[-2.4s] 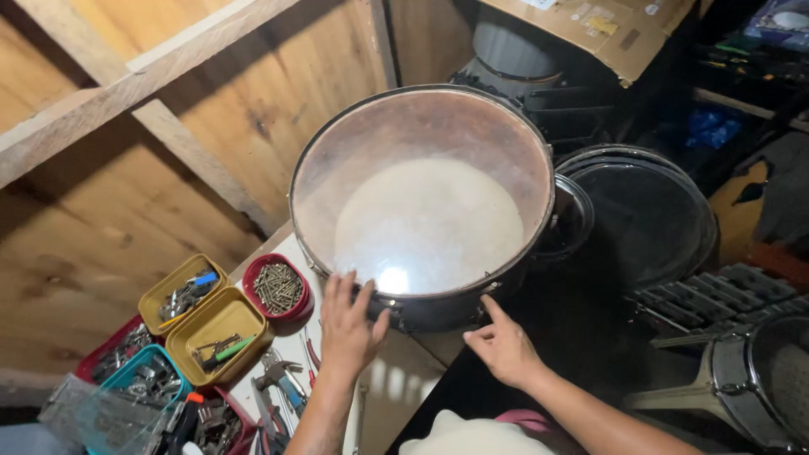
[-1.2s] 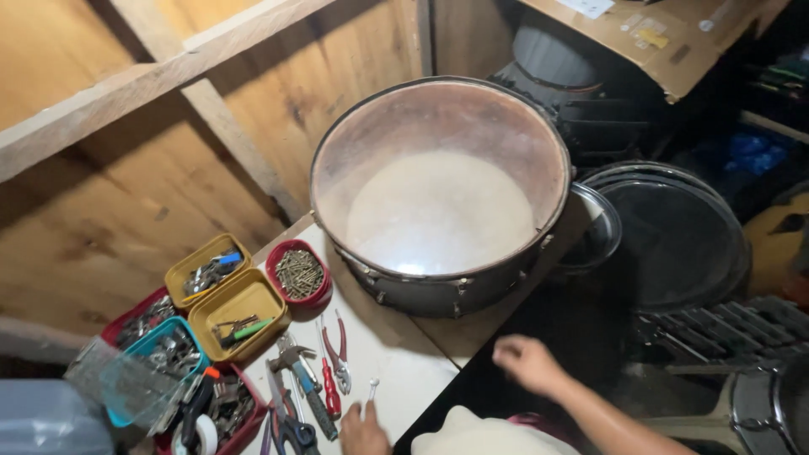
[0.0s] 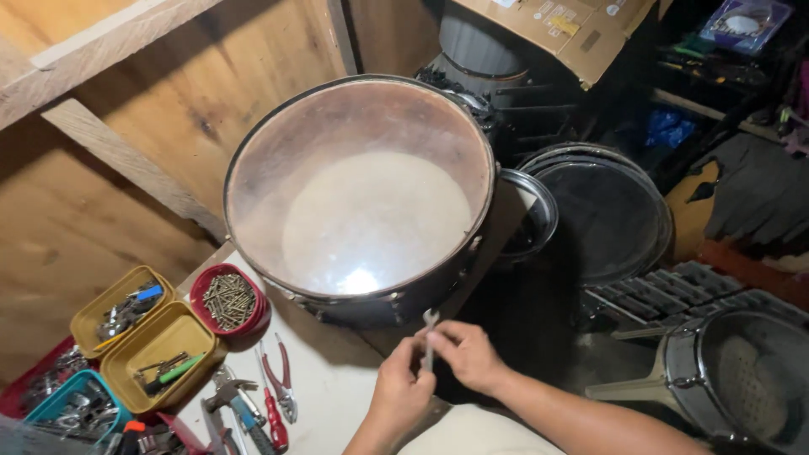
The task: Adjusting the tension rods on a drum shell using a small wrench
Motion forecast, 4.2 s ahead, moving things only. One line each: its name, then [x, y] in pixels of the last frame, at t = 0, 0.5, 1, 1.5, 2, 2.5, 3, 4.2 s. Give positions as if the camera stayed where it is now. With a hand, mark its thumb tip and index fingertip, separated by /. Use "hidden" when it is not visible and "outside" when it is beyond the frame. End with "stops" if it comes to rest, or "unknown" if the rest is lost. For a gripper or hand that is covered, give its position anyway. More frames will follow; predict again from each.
small silver wrench: [430, 341] [524, 246] [513, 228] [511, 231] [507, 220] [510, 227] [509, 225] [507, 237]
left hand: [423, 367]/[432, 346] [388, 253]/[385, 242] [339, 246]/[343, 244] [347, 244]/[348, 244] [353, 246]/[353, 247] [416, 264]/[395, 251] [431, 276]/[404, 284] [426, 277]/[403, 285]
right hand: [431, 335]/[421, 336] [505, 253]/[497, 245] [499, 238]/[492, 233] [495, 241]/[489, 237] [489, 233]/[484, 233] [492, 235]/[491, 243] [489, 235]/[487, 241] [485, 244]/[486, 254]

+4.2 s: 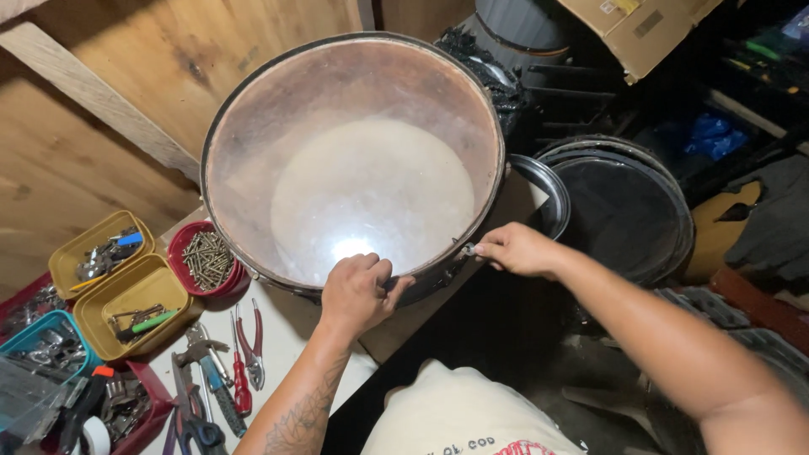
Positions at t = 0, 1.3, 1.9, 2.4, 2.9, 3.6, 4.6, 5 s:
small silver wrench: [501, 252] [512, 307] [509, 290] [507, 258] [503, 236] [504, 240] [503, 269] [501, 274]
right hand: [478, 250]/[477, 260] [491, 283]/[486, 301] [493, 266]/[485, 267] [487, 257]/[482, 257] [483, 249]/[493, 251] [495, 246]/[500, 248] [493, 263]/[491, 277] [492, 266]/[481, 275]

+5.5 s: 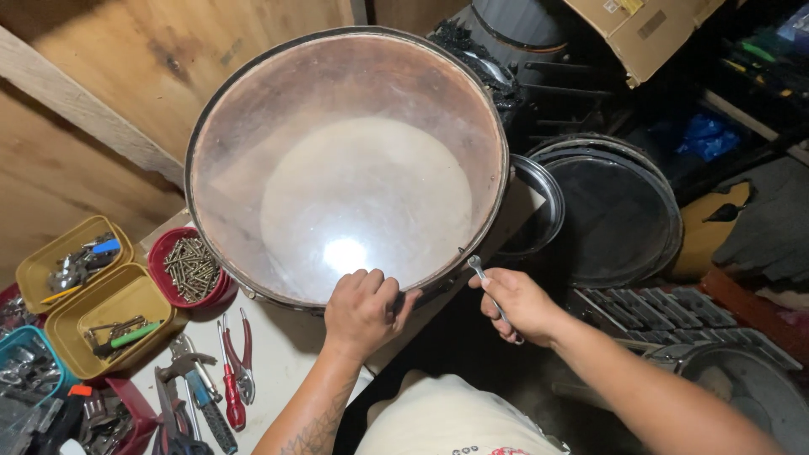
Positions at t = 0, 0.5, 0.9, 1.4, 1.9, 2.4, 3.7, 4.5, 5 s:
small silver wrench: [496, 301] [495, 299] [490, 305] [466, 305] [453, 300] [486, 306] [499, 297] [490, 303] [456, 301]
right hand: [484, 282]/[471, 284] [486, 280]/[468, 282] [482, 283]/[466, 284] [466, 283]/[452, 282] [459, 279]/[447, 277] [481, 279]/[463, 287] [481, 274]/[473, 288] [476, 277]/[465, 288] [462, 275]/[447, 278]

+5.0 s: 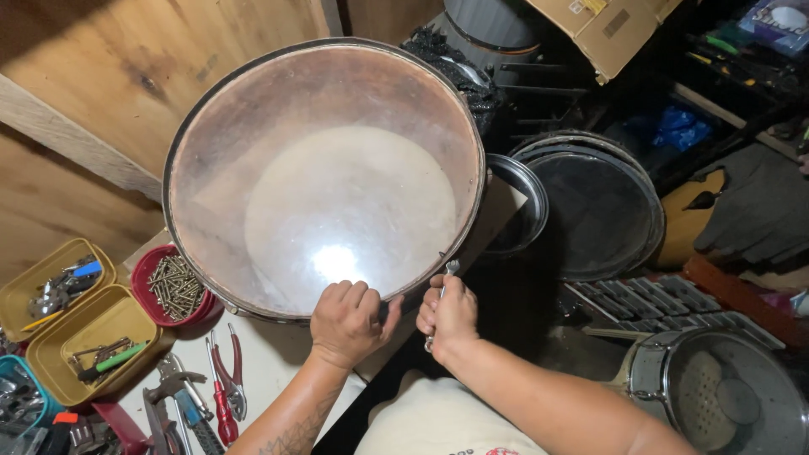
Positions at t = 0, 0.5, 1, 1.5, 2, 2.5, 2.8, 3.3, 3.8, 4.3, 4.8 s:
small silver wrench: [441, 303] [453, 306] [486, 292] [488, 291] [488, 289] [486, 296] [482, 304] [451, 313] [438, 309] [478, 315] [486, 296]
left hand: [397, 301]/[370, 314] [397, 301]/[369, 311] [396, 301]/[369, 313] [398, 299]/[378, 300] [404, 294]/[383, 302] [402, 298]/[384, 305] [403, 300]/[384, 307] [402, 301]/[386, 307] [405, 304]/[380, 307] [403, 279]/[377, 262] [403, 279]/[379, 262]
right hand: [446, 277]/[431, 281] [452, 278]/[438, 287] [467, 272]/[464, 290] [465, 272]/[465, 288] [465, 271]/[468, 286] [465, 277]/[467, 291] [463, 281]/[462, 295] [449, 281]/[440, 291] [446, 277]/[431, 284] [468, 299]/[456, 292] [478, 284]/[462, 292]

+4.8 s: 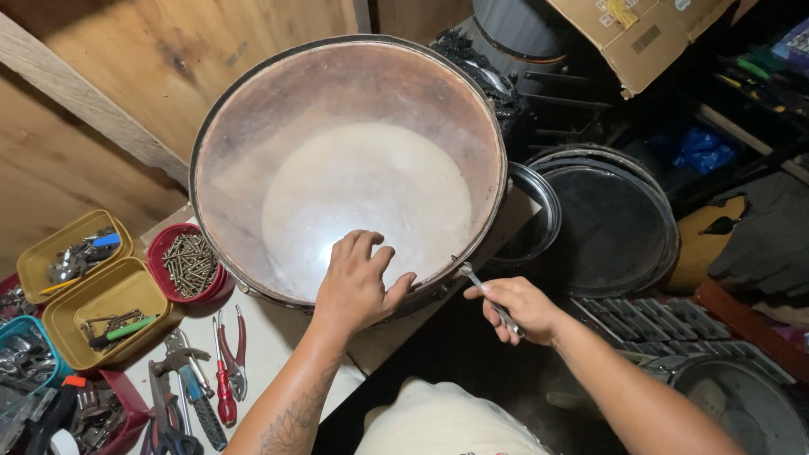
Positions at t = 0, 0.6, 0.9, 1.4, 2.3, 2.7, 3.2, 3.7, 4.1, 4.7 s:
small silver wrench: [492, 301] [497, 280] [496, 294] [490, 300] [449, 306] [449, 311] [490, 301] [501, 280] [498, 268] [499, 272]
left hand: [410, 275]/[389, 257] [410, 277]/[388, 260] [412, 276]/[388, 260] [424, 299]/[407, 260] [423, 294]/[427, 263] stops
right hand: [484, 287]/[468, 295] [487, 275]/[484, 288] [485, 282]/[478, 300] [481, 288]/[475, 303] [450, 288]/[443, 296] [454, 291]/[435, 297] [480, 283]/[471, 298] [484, 275]/[483, 292] [485, 272]/[487, 280] [484, 274]/[486, 286]

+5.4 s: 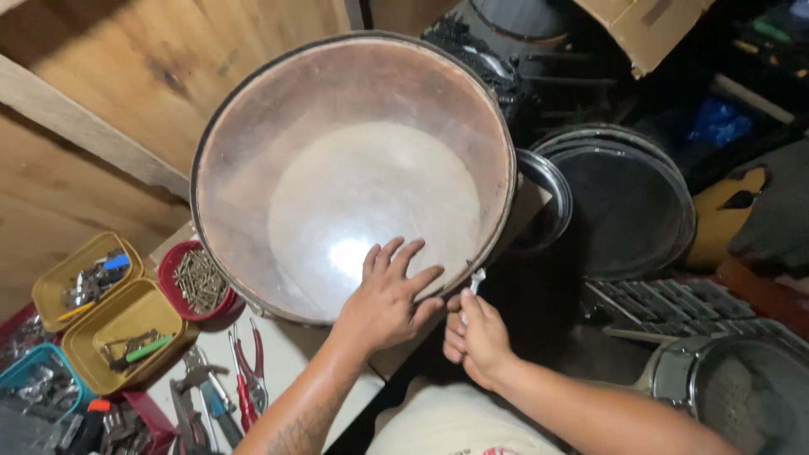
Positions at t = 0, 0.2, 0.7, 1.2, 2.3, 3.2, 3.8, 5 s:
small silver wrench: [468, 311] [479, 313] [503, 310] [515, 292] [469, 314] [470, 358] [488, 260] [497, 270]
left hand: [439, 303]/[440, 270] [439, 303]/[439, 272] [441, 307]/[439, 274] [441, 305]/[439, 274] [439, 307]/[440, 272] [400, 368]/[400, 358] [386, 315]/[359, 309] [422, 271]/[397, 258]
right hand: [467, 290]/[452, 307] [485, 292]/[464, 303] [494, 293]/[483, 311] [497, 280]/[501, 306] [474, 282]/[463, 303] [460, 344]/[446, 351] [472, 254]/[475, 269] [486, 268]/[483, 276]

